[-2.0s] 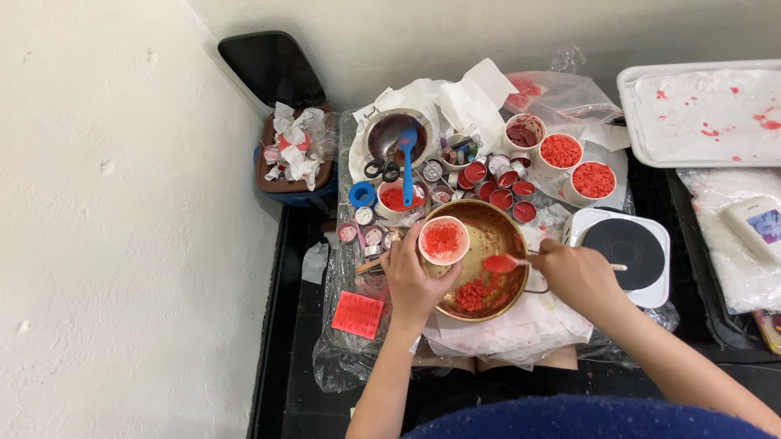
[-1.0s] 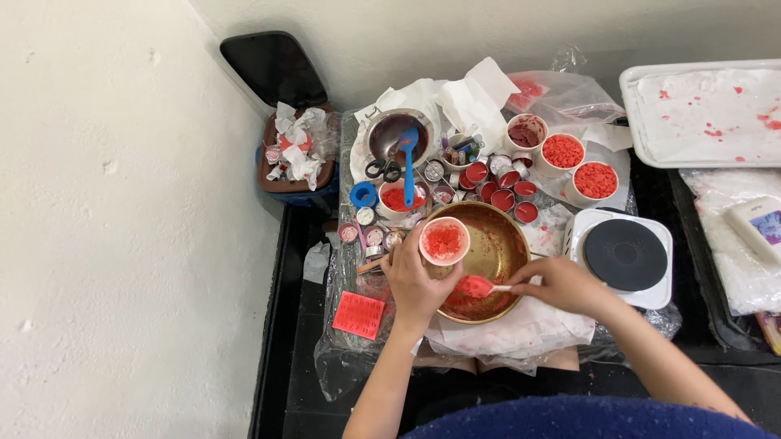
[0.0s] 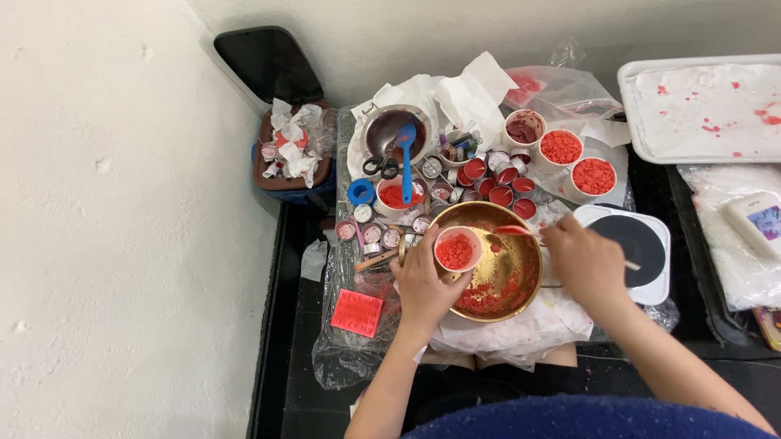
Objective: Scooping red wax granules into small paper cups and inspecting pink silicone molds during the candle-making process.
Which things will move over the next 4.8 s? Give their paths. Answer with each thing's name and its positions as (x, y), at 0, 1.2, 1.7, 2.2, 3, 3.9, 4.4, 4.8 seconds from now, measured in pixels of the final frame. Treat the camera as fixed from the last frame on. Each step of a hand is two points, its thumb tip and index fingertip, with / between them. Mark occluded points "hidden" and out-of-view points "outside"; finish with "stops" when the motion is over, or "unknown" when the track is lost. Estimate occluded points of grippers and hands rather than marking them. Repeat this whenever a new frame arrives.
metal spoon coated in red wax: (530, 234) (524, 252) (521, 294) (478, 294) (483, 244) (480, 279) (484, 279) (467, 268)
right hand: (549, 236)/(549, 239) (551, 256)/(538, 250) (547, 294)/(552, 297) (492, 301)/(489, 295) (504, 260)/(502, 247) (494, 278)/(488, 272) (503, 284)/(494, 274) (487, 286)/(468, 267)

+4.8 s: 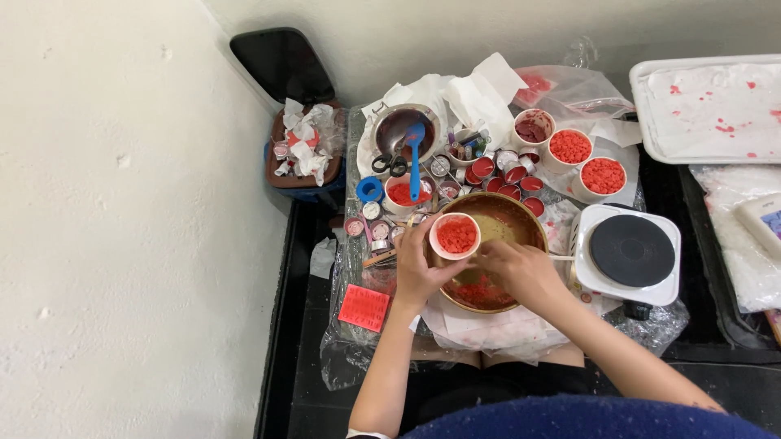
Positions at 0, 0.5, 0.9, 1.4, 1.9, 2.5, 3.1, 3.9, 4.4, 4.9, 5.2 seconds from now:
metal spoon coated in red wax: (473, 263) (503, 284) (515, 285) (484, 293) (503, 275) (490, 224) (480, 262) (515, 208) (527, 240) (533, 243) (531, 268)
right hand: (493, 281)/(474, 262) (536, 287)/(507, 272) (544, 297)/(522, 275) (511, 307)/(487, 290) (525, 284)/(506, 271) (515, 238)/(495, 222) (497, 272)/(480, 263) (535, 226)/(515, 204) (555, 249)/(532, 239) (559, 256)/(537, 241) (546, 277)/(543, 267)

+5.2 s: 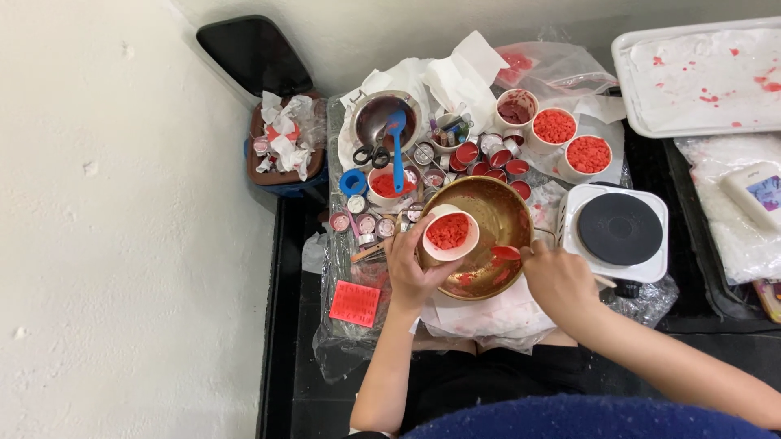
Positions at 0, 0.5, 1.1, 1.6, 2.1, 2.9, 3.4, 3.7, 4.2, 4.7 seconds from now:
white paper cup of red wax granules: (450, 234) (454, 233) (454, 235) (433, 234) (448, 240) (443, 239) (449, 243) (447, 238) (457, 231) (445, 244)
metal spoon coated in red wax: (521, 256) (499, 282) (468, 280) (510, 245) (475, 225) (489, 253) (503, 258) (515, 259) (488, 283) (493, 275)
left hand: (464, 256)/(429, 218) (473, 255)/(428, 221) (473, 255)/(421, 227) (452, 251)/(399, 222) (464, 260)/(419, 217) (457, 259)/(414, 220) (463, 265)/(419, 225) (462, 263)/(414, 223) (473, 250)/(419, 218) (466, 264)/(403, 234)
right hand: (537, 265)/(534, 254) (522, 292)/(510, 273) (490, 287)/(467, 278) (529, 256)/(516, 242) (497, 236)/(485, 222) (500, 255)/(489, 250) (521, 256)/(509, 255) (539, 263)/(517, 256) (506, 287)/(492, 282) (506, 283)/(495, 275)

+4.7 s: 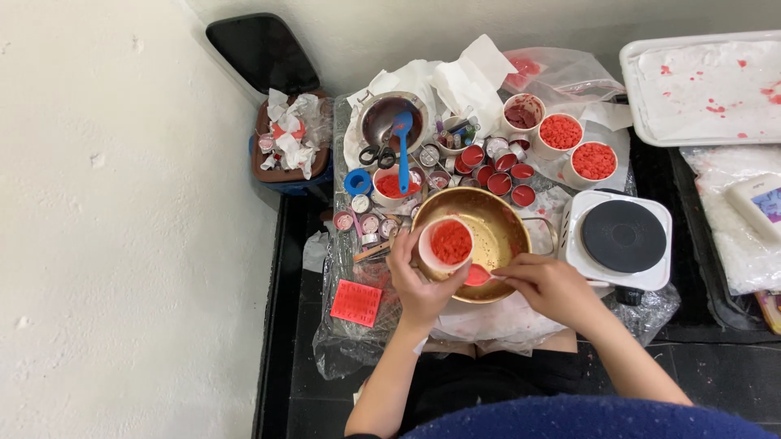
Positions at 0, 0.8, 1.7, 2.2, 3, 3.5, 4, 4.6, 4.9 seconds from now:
white paper cup of red wax granules: (447, 244) (472, 261) (481, 262) (481, 263) (481, 259) (472, 258) (456, 251) (443, 235) (441, 231)
metal spoon coated in red wax: (494, 276) (507, 246) (506, 249) (508, 249) (508, 249) (506, 245) (506, 233) (439, 137) (412, 145)
left hand: (468, 264)/(405, 233) (487, 281)/(447, 230) (489, 285)/(472, 247) (487, 284)/(471, 247) (486, 283)/(474, 261) (483, 281)/(449, 237) (472, 273)/(438, 235) (459, 269)/(428, 224) (458, 264)/(424, 221)
right hand: (508, 284)/(496, 275) (521, 260)/(511, 245) (508, 253)/(518, 246) (509, 254)/(518, 247) (512, 257)/(519, 246) (522, 257)/(518, 242) (517, 243)/(520, 212) (442, 140)/(450, 114) (487, 222)/(483, 205)

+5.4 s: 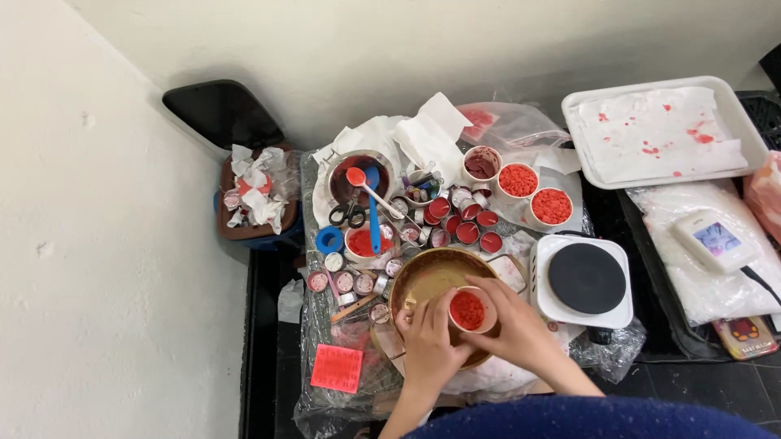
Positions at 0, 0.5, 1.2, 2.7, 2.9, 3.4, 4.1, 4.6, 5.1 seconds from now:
white paper cup of red wax granules: (471, 310) (522, 222) (523, 223) stops
gold two-handled pan: (447, 307) (452, 318) (456, 325) (464, 345) stops
pink silicone mold: (337, 368) (337, 368) (337, 368) (352, 375) (352, 381) (356, 363) (459, 303) stops
left hand: (474, 336)/(452, 291) (444, 338)/(421, 308) (437, 332)/(427, 315) (373, 372)/(339, 351) (373, 377)/(342, 364) (373, 346)/(347, 340) (466, 304)/(451, 289) (473, 312)/(451, 291) (474, 316)/(454, 290)
right hand: (464, 338)/(470, 278) (520, 241)/(520, 196) (510, 233)/(537, 199) (477, 345)/(481, 333) (462, 353)/(463, 341) (444, 360)/(438, 352) (490, 291)/(477, 290) stops

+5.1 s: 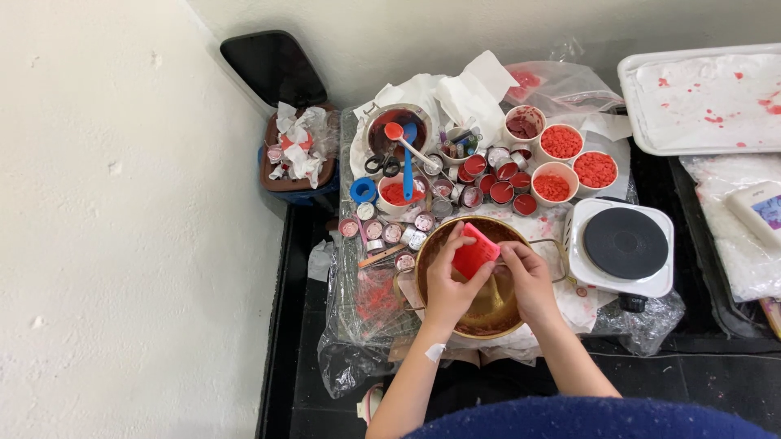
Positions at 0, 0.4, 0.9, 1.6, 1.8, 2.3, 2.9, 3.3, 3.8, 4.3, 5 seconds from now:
pink silicone mold: (475, 250) (484, 247) (483, 247) (485, 254) (486, 254) (491, 242) (482, 247) (479, 250) (478, 250) (482, 249) (486, 247)
left hand: (490, 266)/(473, 240) (492, 262)/(483, 237) (485, 265)/(479, 238) (478, 261)/(474, 258) (475, 259)/(474, 258) (485, 265)/(485, 248) (479, 261)/(478, 251) (479, 260)/(474, 250) (472, 258)/(472, 251) (480, 262)/(477, 252) (488, 266)/(476, 249)
right hand: (506, 248)/(494, 249) (506, 249)/(494, 246) (495, 256)/(490, 249) (496, 254)/(486, 251) (498, 252)/(491, 248) (490, 260)/(496, 244) (493, 255)/(492, 241) (492, 258)/(489, 244) (491, 259)/(490, 247) (494, 256)/(495, 247) (500, 252)/(505, 247)

